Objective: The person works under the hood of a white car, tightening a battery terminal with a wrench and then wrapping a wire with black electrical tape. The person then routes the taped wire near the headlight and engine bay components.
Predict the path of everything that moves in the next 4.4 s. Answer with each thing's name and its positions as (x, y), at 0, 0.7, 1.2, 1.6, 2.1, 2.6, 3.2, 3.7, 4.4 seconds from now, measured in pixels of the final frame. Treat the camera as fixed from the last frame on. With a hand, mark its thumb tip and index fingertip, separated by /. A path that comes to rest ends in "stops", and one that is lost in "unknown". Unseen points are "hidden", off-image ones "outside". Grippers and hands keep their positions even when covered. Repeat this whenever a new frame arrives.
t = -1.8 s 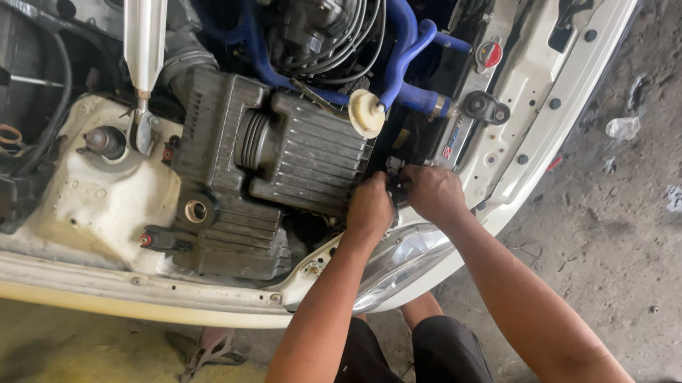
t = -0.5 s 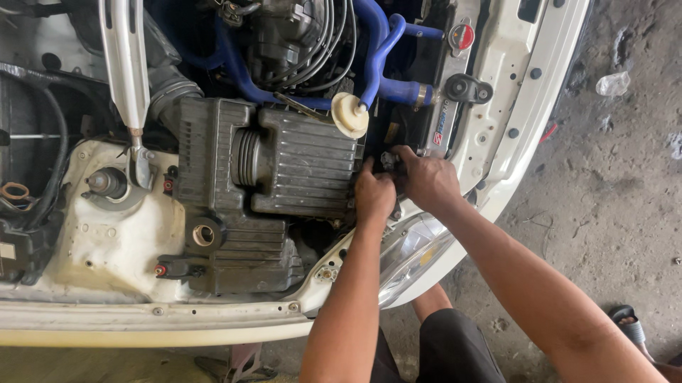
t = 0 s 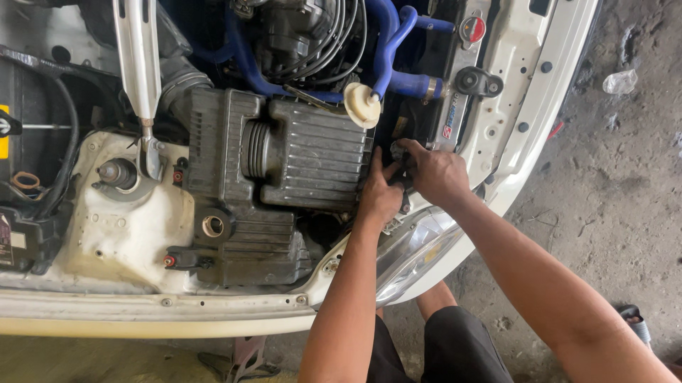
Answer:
black wire harness with gray connector: (399, 160) (402, 159) (413, 160) (408, 165) (405, 170) (406, 169) (407, 167) stops
left hand: (397, 184)/(373, 147) (395, 170)/(392, 154) (407, 159)/(403, 164) (402, 151)/(398, 158) (401, 156)/(396, 162) (402, 150)/(397, 156) stops
right hand: (415, 168)/(404, 139) (411, 176)/(407, 142) (412, 168)/(418, 154) (408, 164)/(413, 155) (412, 170)/(413, 169) (409, 170)/(409, 167) (393, 163)/(404, 139) (404, 160)/(408, 144) (405, 158)/(408, 140)

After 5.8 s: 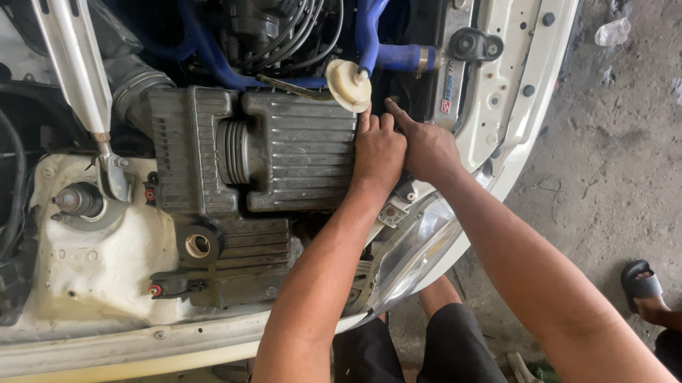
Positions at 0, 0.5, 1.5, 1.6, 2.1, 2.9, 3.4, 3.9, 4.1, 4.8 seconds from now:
right hand: (403, 146)/(393, 98) (399, 149)/(396, 122) (396, 151)/(400, 97) (395, 148)/(396, 100) (400, 147)/(399, 124) (398, 148)/(395, 113) (410, 150)/(404, 123) (406, 146)/(398, 114) (402, 145)/(398, 109) (410, 153)/(403, 123)

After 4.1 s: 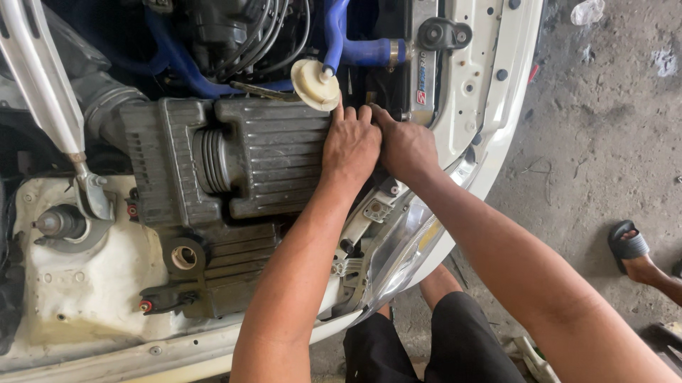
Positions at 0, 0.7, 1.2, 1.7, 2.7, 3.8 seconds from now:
right hand: (382, 139)/(374, 104) (390, 146)/(381, 117) (386, 132)/(378, 109) (382, 145)/(375, 95) stops

